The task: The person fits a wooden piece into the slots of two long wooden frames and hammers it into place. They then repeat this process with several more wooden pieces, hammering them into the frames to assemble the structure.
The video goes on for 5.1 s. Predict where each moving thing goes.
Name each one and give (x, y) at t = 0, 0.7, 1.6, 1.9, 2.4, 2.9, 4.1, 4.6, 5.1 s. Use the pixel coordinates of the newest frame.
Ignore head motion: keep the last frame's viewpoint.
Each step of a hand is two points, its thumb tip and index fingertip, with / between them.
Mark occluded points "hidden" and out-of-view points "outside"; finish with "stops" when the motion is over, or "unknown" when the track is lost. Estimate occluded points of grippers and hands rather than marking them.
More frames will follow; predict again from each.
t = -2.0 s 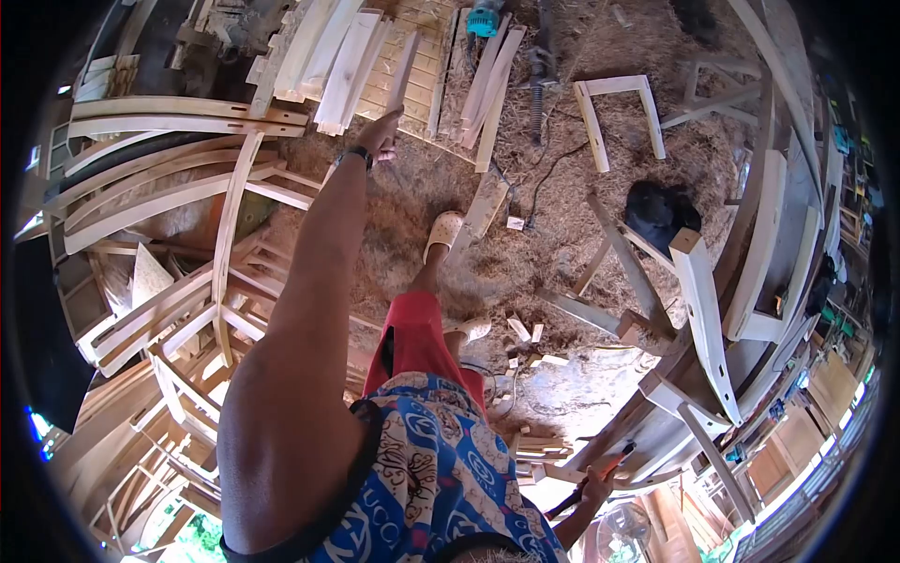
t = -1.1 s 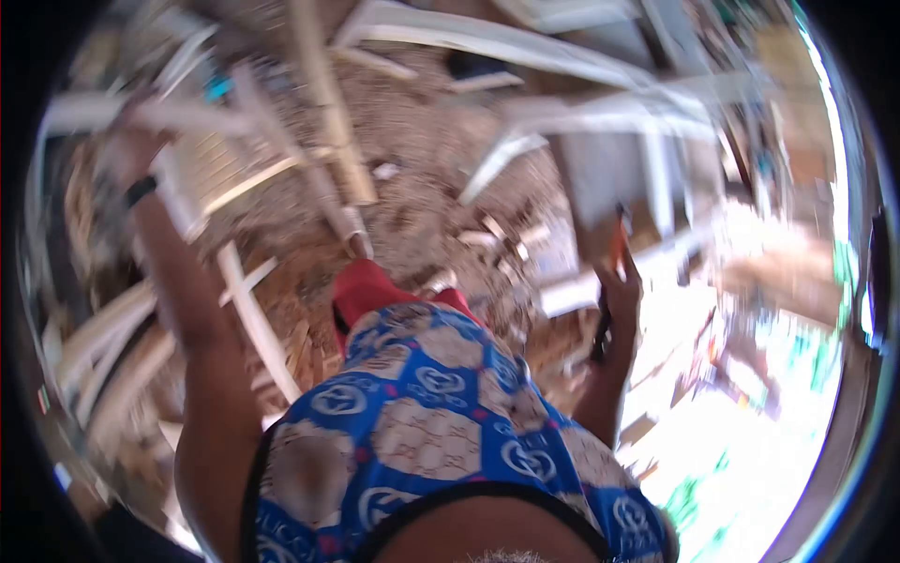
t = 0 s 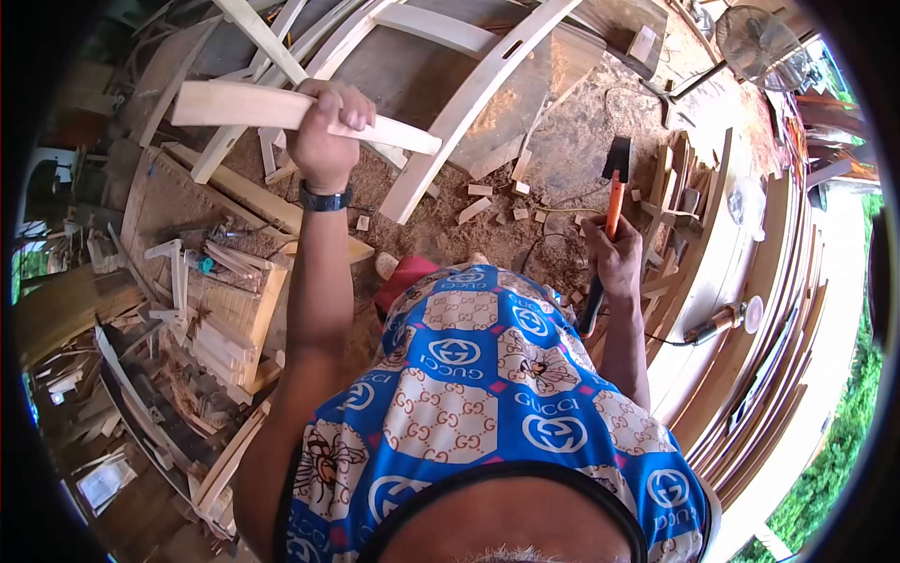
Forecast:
claw hammer with orange and black handle: (610, 229) (620, 12) outside outside outside (580, 201) (390, 177) (350, 186) (349, 178)
curved pinkish wooden rail: (302, 113) (342, 62) (392, 39) (395, 74) (407, 48) (534, 69) stops
pale wooden rail with tenons: (223, 351) (223, 351) (223, 351) (223, 351) (223, 351) (223, 351) (223, 351) (213, 354) (117, 352)
left hand: (325, 93)/(334, 101) (429, 73)/(422, 82) (452, 63)/(436, 73) (449, 57)/(442, 78) (459, 68)/(450, 81) (321, 295)/(325, 301) (275, 362)/(280, 357) (233, 369)/(240, 365) (102, 379)/(102, 381)
right hand: (586, 218)/(589, 224) (598, 26)/(597, 7) outside outside outside (561, 207)/(569, 209) (356, 151)/(369, 157) (324, 159)/(338, 163) (332, 147)/(339, 156)

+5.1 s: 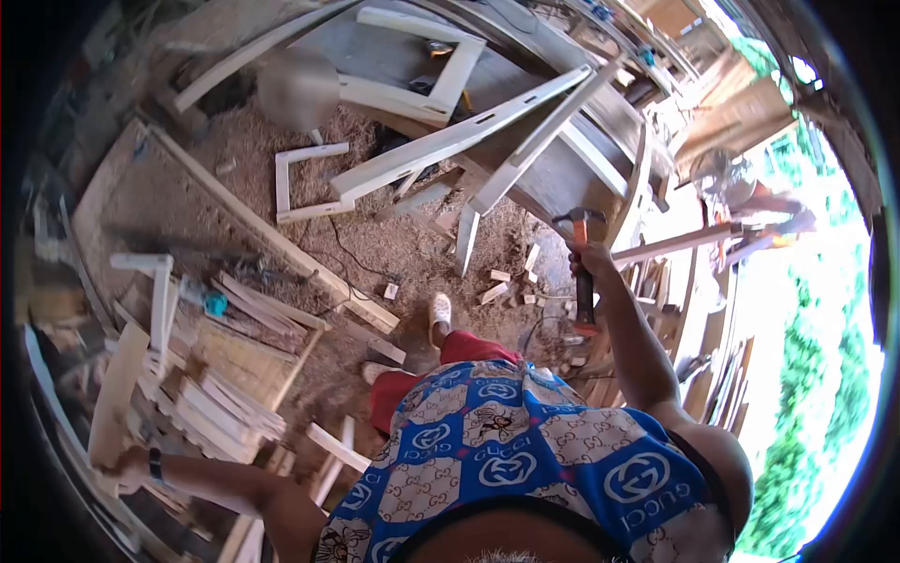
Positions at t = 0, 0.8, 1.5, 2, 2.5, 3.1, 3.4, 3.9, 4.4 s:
claw hammer with orange and black handle: (582, 265) (635, 219) (652, 166) (624, 171) (599, 175) (573, 218) (573, 213) (566, 219) (580, 220)
pale wooden rail with tenons: (118, 394) (586, 50) (609, 76) (605, 84) hidden hidden hidden hidden hidden
pale wooden rail with tenons: (213, 432) (213, 432) (213, 432) (213, 432) (213, 432) (213, 432) (213, 432) (210, 428) (183, 440)
left hand: (93, 433)/(88, 433) (600, 22)/(602, 17) (626, 49)/(627, 48) (624, 59)/(623, 53) (521, 97)/(506, 85) (335, 405)/(333, 405) (297, 429)/(295, 430) (241, 442)/(232, 463) (183, 450)/(184, 462)
right hand: (567, 238)/(572, 247) (625, 211)/(626, 209) (643, 160)/(650, 154) (685, 64)/(682, 59) (586, 157)/(590, 152) (558, 202)/(559, 209) (555, 211)/(560, 216) (546, 204)/(552, 203) (564, 211)/(567, 198)

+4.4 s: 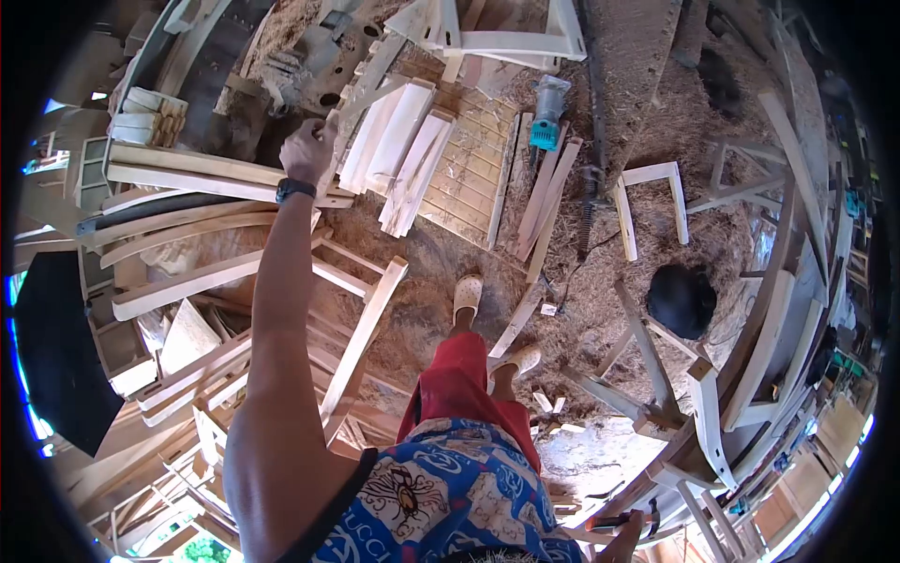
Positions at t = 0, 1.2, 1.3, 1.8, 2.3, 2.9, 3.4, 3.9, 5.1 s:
claw hammer with orange and black handle: (622, 521) outside outside outside outside outside outside outside outside
pale wooden rail with tenons: (352, 110) (685, 533) outside outside outside outside outside outside outside
left hand: (339, 121)/(318, 118) outside/(726, 556) outside outside outside outside outside outside (644, 550)/(658, 541)
right hand: (631, 510)/(640, 507) outside/(591, 557) outside outside outside outside outside outside outside

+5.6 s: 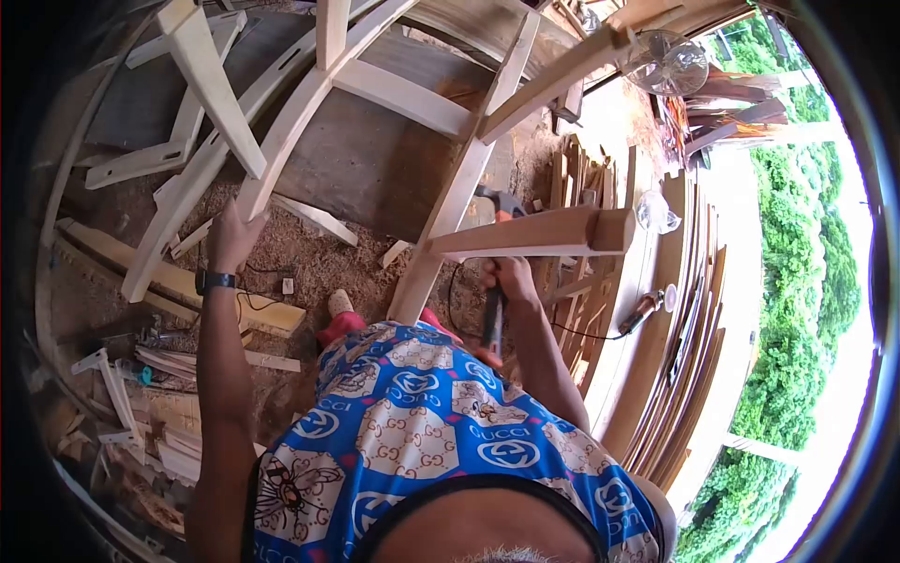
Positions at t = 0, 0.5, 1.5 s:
claw hammer with orange and black handle: (499, 274) (472, 286) (467, 310)
curved pinkish wooden rail: (532, 234) (470, 259) (480, 260)
pale wooden rail with tenons: (332, 31) (256, 53) (262, 59)
pale wooden rail with tenons: (551, 82) (528, 84) (532, 87)
right hand: (509, 242)/(503, 253) (468, 250)/(472, 259) (455, 283)/(459, 289)

